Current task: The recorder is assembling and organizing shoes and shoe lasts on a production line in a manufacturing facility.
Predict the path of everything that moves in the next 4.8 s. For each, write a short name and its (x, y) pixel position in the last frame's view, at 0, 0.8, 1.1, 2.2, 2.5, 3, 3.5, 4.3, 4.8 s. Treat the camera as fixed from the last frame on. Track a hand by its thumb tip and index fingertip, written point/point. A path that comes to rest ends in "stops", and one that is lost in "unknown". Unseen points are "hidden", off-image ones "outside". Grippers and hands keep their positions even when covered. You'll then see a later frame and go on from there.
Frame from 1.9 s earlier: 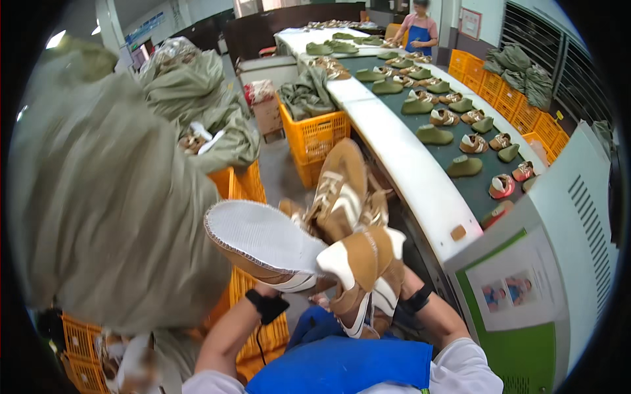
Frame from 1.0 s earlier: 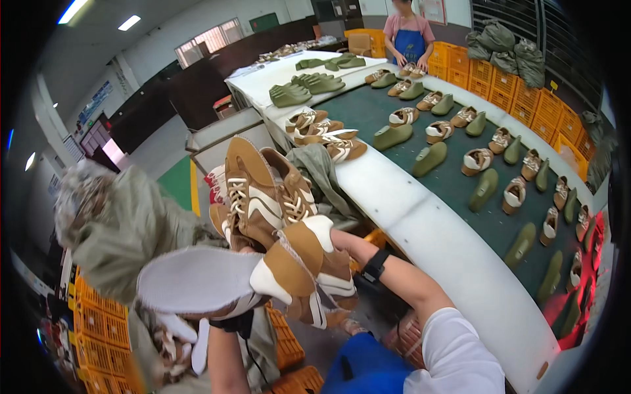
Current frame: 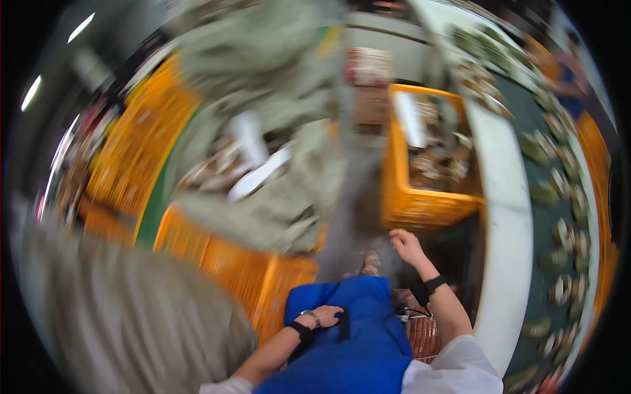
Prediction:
brown and white shoe upper: hidden outside outside outside outside (361, 326) (436, 217) (446, 82) (450, 59)
brown and white shoe upper: hidden (285, 379) (285, 379) outside outside (382, 344) (434, 251) (438, 89) (451, 71)
left hand: (341, 317)/(342, 308) outside/(369, 393) outside outside outside (361, 355)/(370, 344) (366, 178)/(369, 163) (384, 105)/(387, 105) (423, 52)/(442, 50)
right hand: (396, 240)/(393, 235) (301, 390)/(303, 388) (297, 380)/(295, 375) outside outside (362, 359)/(356, 336) (445, 238)/(441, 223) (443, 85)/(450, 90) (424, 57)/(435, 67)

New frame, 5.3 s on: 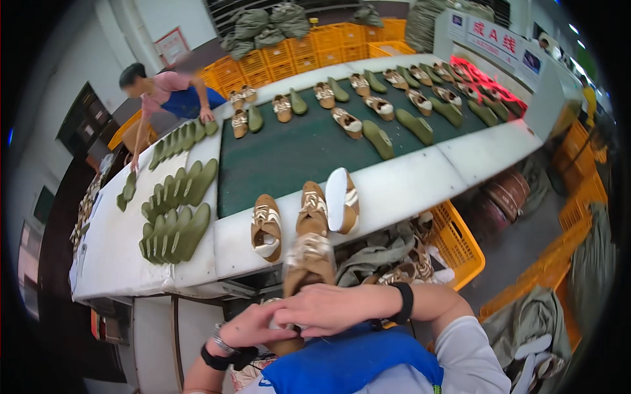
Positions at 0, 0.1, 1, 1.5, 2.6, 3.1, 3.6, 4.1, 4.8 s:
brown and white shoe upper: (309, 266) (289, 260) (184, 150) (195, 137) hidden hidden hidden hidden hidden
brown and white shoe upper: (283, 335) (274, 336) (193, 156) stops
green shoe last: (201, 181) (201, 181) (201, 181) (206, 177) (338, 134) stops
green shoe last: (189, 183) (189, 183) (189, 183) (189, 177) (260, 167) (269, 155) stops
brown and white shoe upper: hidden hidden hidden hidden (376, 258) (386, 279) (400, 266) (309, 172) (275, 173)
brown and white shoe upper: (312, 210) (312, 210) (312, 210) (312, 210) (312, 210) (317, 237) (312, 228) stops
left hand: (295, 334)/(297, 303) (280, 334)/(288, 311) (178, 177)/(176, 169) (194, 194)/(189, 183) (257, 172)/(251, 161) (306, 228)/(324, 228) (286, 223)/(307, 208) (299, 195)/(308, 184) (256, 187)/(267, 181)
right hand: (309, 334)/(293, 324) (299, 334)/(283, 325) (250, 198)/(250, 192) (195, 191)/(199, 188) (400, 185)/(399, 186) (378, 289)/(392, 284) (411, 282)/(406, 286) (338, 244)/(330, 237) (378, 305)/(385, 308)

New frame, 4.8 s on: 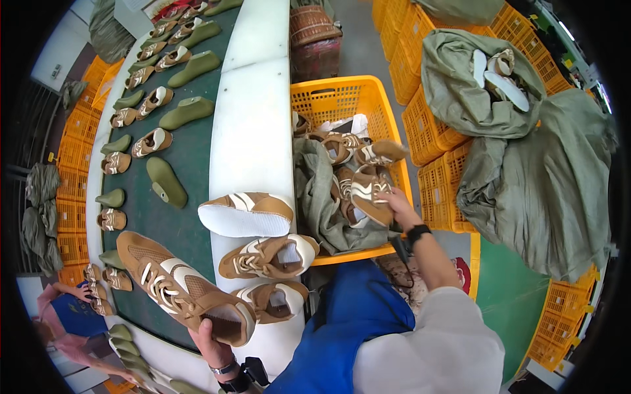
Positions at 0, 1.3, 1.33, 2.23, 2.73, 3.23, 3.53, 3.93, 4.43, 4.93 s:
green shoe last: (159, 278) (159, 278) (159, 278) (159, 278) (159, 278) (161, 255) (161, 254) (154, 248) (154, 248) (157, 243)
green shoe last: (241, 379) (241, 379) (241, 379) (241, 379) (241, 379) (241, 379) (241, 379) (241, 379) (236, 380) (237, 365)
brown and white shoe upper: (184, 288) (180, 302) (177, 306) (150, 196) (149, 180) stops
brown and white shoe upper: (268, 257) (268, 257) (268, 257) (268, 257) (268, 257) (253, 255) (255, 251) (230, 248) (151, 278) (146, 252)
left hand: (203, 323)/(194, 300) (215, 322)/(207, 302) (211, 323)/(205, 304) (239, 311)/(233, 303) (241, 308)/(223, 300) (181, 248)/(162, 246) (183, 253)/(163, 246) (248, 308)/(237, 296) (253, 387)/(237, 390) (249, 380)/(245, 382)
right hand: (377, 196)/(380, 190) (161, 306)/(147, 315) (170, 312)/(154, 318) (159, 199)/(153, 198) (189, 199)/(189, 198) (305, 246)/(283, 223) (308, 249)/(285, 234) (294, 268)/(281, 258) (164, 284)/(155, 278) (167, 260)/(161, 260)

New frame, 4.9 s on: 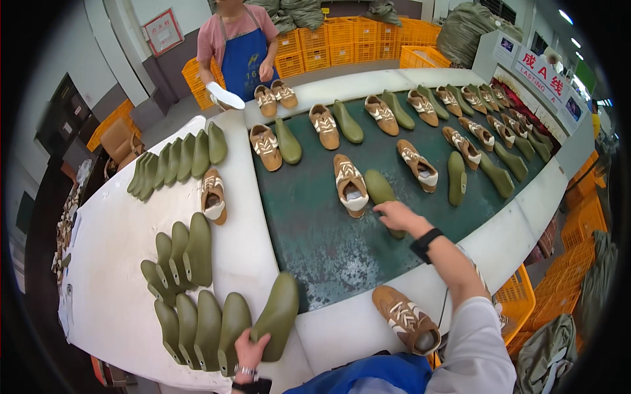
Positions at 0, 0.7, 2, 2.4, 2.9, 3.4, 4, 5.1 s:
green shoe last: (383, 197) (406, 195) stops
green shoe last: (276, 315) (335, 239) (370, 238) stops
green shoe last: (235, 330) (235, 330) (249, 323) (280, 331) stops
brown and white shoe upper: (406, 319) (405, 319) (327, 209) stops
brown and white shoe upper: hidden (493, 316) (493, 316) (493, 316) (489, 325) (489, 337) (397, 305) (405, 321)
brown and white shoe upper: hidden hidden hidden (471, 341) (471, 341) (461, 335) (445, 320) (438, 316)
brown and white shoe upper: hidden hidden hidden hidden (479, 313) (479, 313) (479, 313) (489, 348)
left hand: (269, 336)/(258, 329) (335, 259)/(326, 237) (252, 346)/(229, 328) (409, 358)/(423, 344) (421, 332)/(422, 316) (464, 357)/(461, 344) (381, 332)/(376, 320) (477, 380)/(487, 365)
right hand: (382, 218)/(375, 209) (423, 356)/(424, 343) (400, 362)/(393, 355) (473, 338)/(471, 339) (479, 335)/(476, 332) (446, 349)/(446, 346) (438, 361)/(447, 351) (477, 296)/(474, 298)

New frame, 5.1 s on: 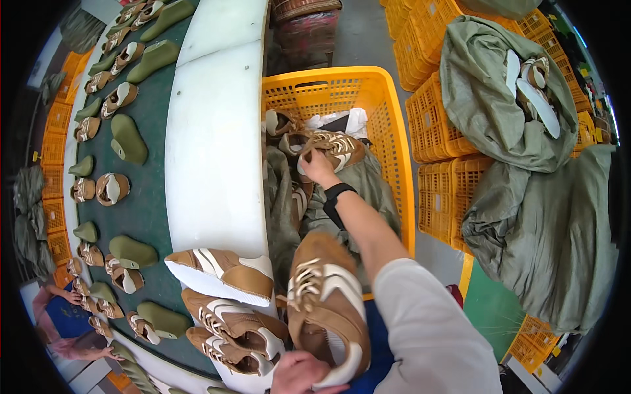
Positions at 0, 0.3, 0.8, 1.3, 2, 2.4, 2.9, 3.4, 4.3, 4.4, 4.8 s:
brown and white shoe upper: (325, 307) (216, 335) (241, 387) (243, 393) stops
brown and white shoe upper: (330, 155) (323, 170) (247, 376) (224, 370) (238, 368) outside outside outside outside outside hidden
brown and white shoe upper: (294, 144) (294, 144) (294, 144) (294, 144) (327, 203) (213, 383) (221, 355) stops
brown and white shoe upper: hidden hidden hidden (301, 204) (301, 204) (301, 204) (301, 204) (323, 178) (224, 346) (226, 327) (226, 327)
left hand: (339, 381)/(328, 362) outside (270, 392)/(251, 388) (245, 388)/(234, 369) (249, 375)/(238, 359) outside outside outside outside outside outside
right hand: (298, 168)/(302, 168) (308, 201)/(315, 190) (318, 387)/(322, 379) (309, 196)/(302, 191) (336, 265)/(345, 250) outside/(274, 389) (302, 215)/(298, 217) (322, 193)/(320, 195) (226, 310)/(231, 298) (236, 281)/(240, 272) (288, 134)/(283, 132)

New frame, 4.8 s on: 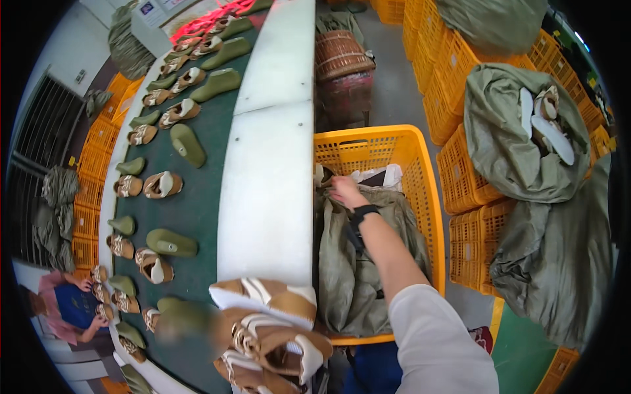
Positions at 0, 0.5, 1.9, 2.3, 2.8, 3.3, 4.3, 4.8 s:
green shoe last: hidden hidden hidden hidden hidden outside outside (175, 359)
brown and white shoe upper: (323, 177) (347, 185) outside outside outside outside stops
right hand: (335, 179)/(330, 177) (342, 234)/(346, 224) outside outside outside outside outside (197, 344)/(195, 341)

